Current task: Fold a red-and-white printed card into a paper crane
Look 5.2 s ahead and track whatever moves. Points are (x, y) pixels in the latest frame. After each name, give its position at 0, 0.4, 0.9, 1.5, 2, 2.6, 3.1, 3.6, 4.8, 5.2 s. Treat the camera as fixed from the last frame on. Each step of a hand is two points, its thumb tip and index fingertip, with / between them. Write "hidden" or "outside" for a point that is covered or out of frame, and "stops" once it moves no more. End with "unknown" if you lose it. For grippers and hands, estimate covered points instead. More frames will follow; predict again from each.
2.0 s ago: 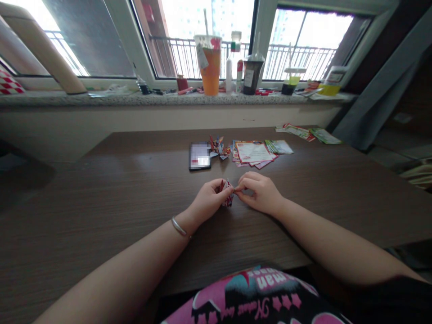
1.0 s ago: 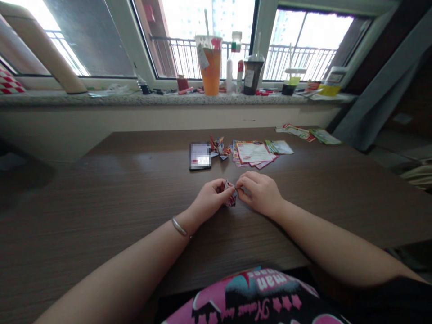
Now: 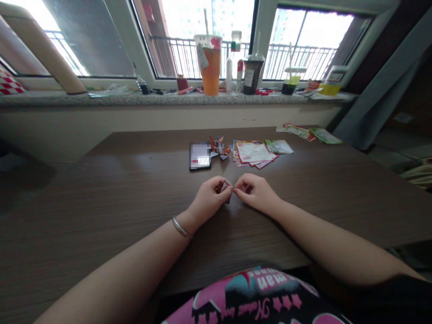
red-and-white folded paper crane: (227, 191) (228, 191) (229, 186) (232, 183) (233, 185) (233, 186) (236, 192) (235, 189) (233, 183) (233, 182)
left hand: (234, 188)/(231, 192) (234, 188)/(231, 193) (234, 186)/(233, 189) (235, 186)/(233, 187) (232, 189)/(229, 191) (231, 189)/(228, 193) (236, 193)/(234, 198) (234, 188)/(235, 191) (235, 191)/(234, 182) (229, 184)/(232, 185)

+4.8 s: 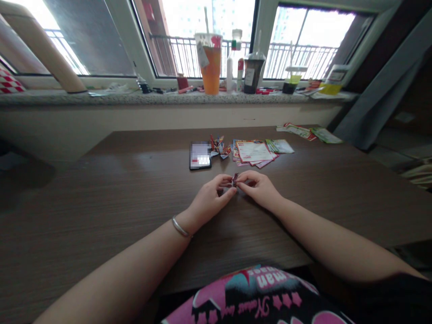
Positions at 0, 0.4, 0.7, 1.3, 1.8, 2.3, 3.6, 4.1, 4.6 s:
left hand: (236, 190)/(235, 182) (230, 183)/(232, 184) (227, 181)/(229, 183) (221, 174)/(221, 177) (229, 179)/(227, 183) (234, 184)/(230, 183) (232, 181)/(232, 187) (233, 180)/(230, 186) (208, 167)/(209, 161)
right hand: (237, 184)/(236, 185) (237, 183)/(236, 184) (237, 182)/(238, 183) (243, 174)/(248, 177) (239, 177)/(244, 178) (234, 182)/(238, 184) (234, 181)/(238, 186) (236, 180)/(239, 185) (234, 180)/(242, 185)

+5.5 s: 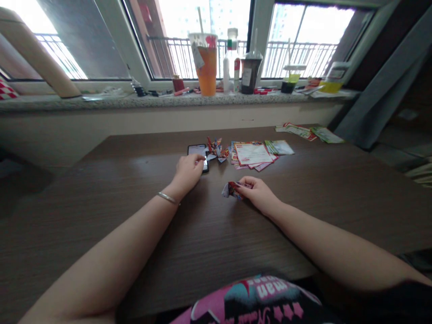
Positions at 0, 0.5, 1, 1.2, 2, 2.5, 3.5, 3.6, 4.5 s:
left hand: (203, 161)/(206, 162) (235, 193)/(230, 186) (231, 187)/(226, 190) (227, 187)/(224, 191) (231, 186)/(228, 189) (229, 185)/(231, 187) stops
right hand: (232, 185)/(238, 191) (234, 185)/(237, 189) (231, 188)/(234, 192) (230, 189)/(236, 193) (233, 187)/(236, 190) (234, 185)/(232, 188) (234, 186)/(233, 189) (234, 185)/(233, 187) (234, 184)/(234, 183)

